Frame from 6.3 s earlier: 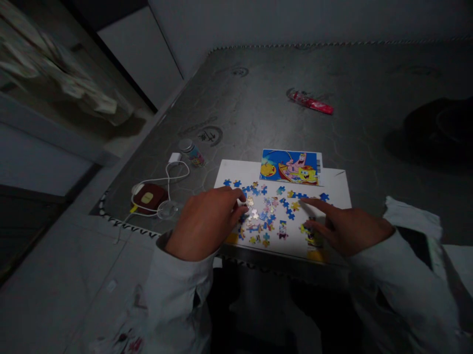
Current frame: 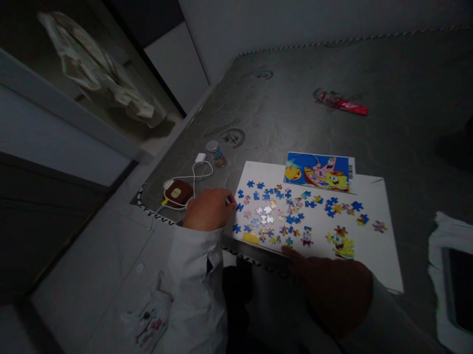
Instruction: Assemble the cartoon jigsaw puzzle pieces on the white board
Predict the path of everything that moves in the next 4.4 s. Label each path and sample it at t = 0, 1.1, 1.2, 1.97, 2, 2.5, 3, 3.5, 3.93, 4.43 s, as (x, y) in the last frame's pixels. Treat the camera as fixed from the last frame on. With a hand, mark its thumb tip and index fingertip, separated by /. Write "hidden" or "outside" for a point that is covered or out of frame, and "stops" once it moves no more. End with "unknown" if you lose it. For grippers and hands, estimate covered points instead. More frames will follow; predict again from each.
left hand: (232, 205)/(234, 206) (248, 183)/(246, 184) (248, 184)/(246, 184) (256, 204)/(247, 201) (255, 204)/(247, 202) (260, 205)/(251, 204) (268, 200)/(258, 202) (263, 192)/(265, 188) (261, 195)/(260, 192) (267, 191)/(269, 191)

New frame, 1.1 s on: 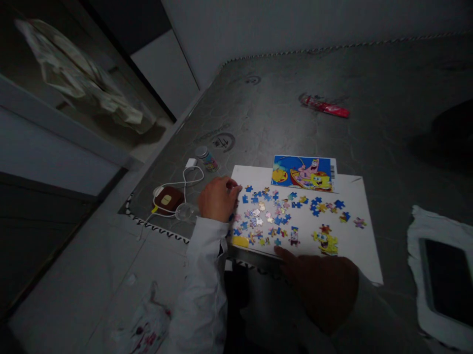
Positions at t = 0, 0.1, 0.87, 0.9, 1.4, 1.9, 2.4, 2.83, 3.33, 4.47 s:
left hand: (238, 187)/(236, 188) (237, 188)/(236, 188) (246, 207)/(237, 205) (245, 208)/(237, 206) (250, 208)/(241, 208) (258, 203)/(248, 205) (253, 195)/(254, 191) (250, 199)/(250, 195) (256, 194)/(259, 194) (262, 200)/(268, 198)

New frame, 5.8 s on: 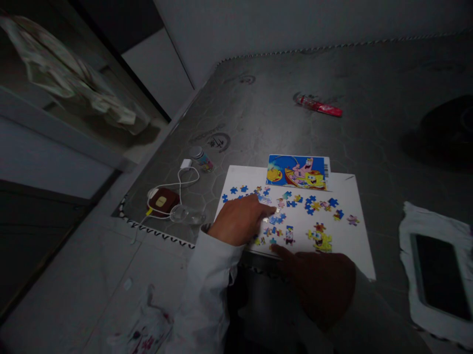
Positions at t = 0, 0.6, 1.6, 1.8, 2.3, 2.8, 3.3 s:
yellow and pink puzzle piece: hidden (265, 213) (293, 219) (307, 226) stops
left hand: (260, 215)/(273, 212) (263, 215)/(261, 211) (292, 219)/(293, 219) (307, 219)/(308, 220) (309, 220)/(309, 221) (307, 223)/(305, 222) (305, 222)/(304, 223)
right hand: (287, 260)/(272, 248) (286, 260)/(271, 247) (330, 239)/(329, 236) (329, 248)/(318, 238) (329, 256)/(312, 238) (331, 253)/(313, 237) (331, 251)/(313, 229)

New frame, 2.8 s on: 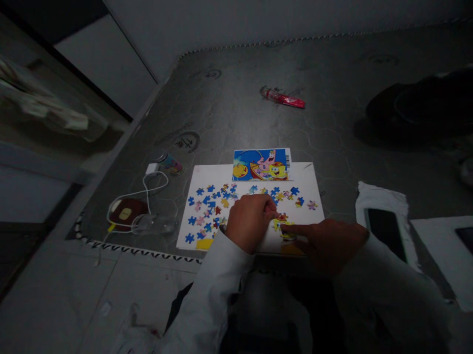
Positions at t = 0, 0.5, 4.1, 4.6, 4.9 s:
left hand: (275, 214)/(274, 213) (273, 213)/(272, 215) (250, 235)/(253, 220) (251, 233)/(256, 221) (251, 230)/(258, 223)

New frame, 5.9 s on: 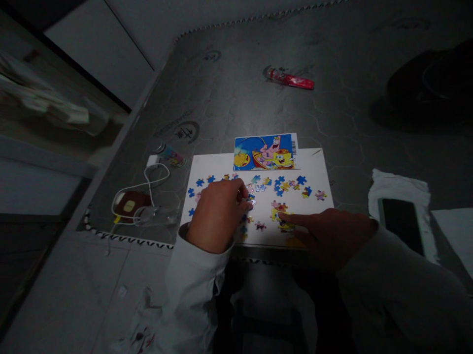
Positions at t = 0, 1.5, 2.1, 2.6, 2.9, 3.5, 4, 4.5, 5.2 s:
cartoon face puzzle piece: (251, 200) hidden hidden hidden (250, 204) (257, 196) (266, 194) stops
pink puzzle piece: (261, 226) (269, 205) stops
left hand: (248, 209)/(248, 202) (266, 198)/(268, 200) (263, 200)/(266, 203) (263, 199)/(264, 200) (247, 196)/(252, 194) (258, 190)/(258, 190) (265, 194)/(267, 194) (257, 186)/(256, 187) (242, 187)/(240, 188)

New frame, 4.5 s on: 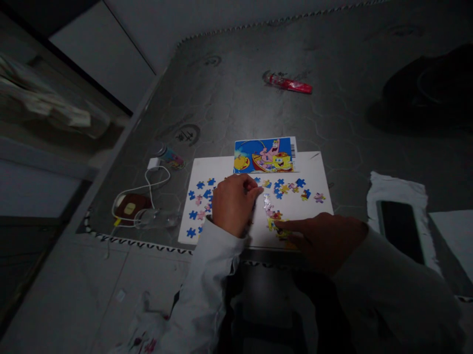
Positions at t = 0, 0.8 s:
left hand: (256, 188)/(255, 189) (242, 189)/(240, 190)
right hand: (287, 238)/(276, 223) (282, 244)/(275, 210)

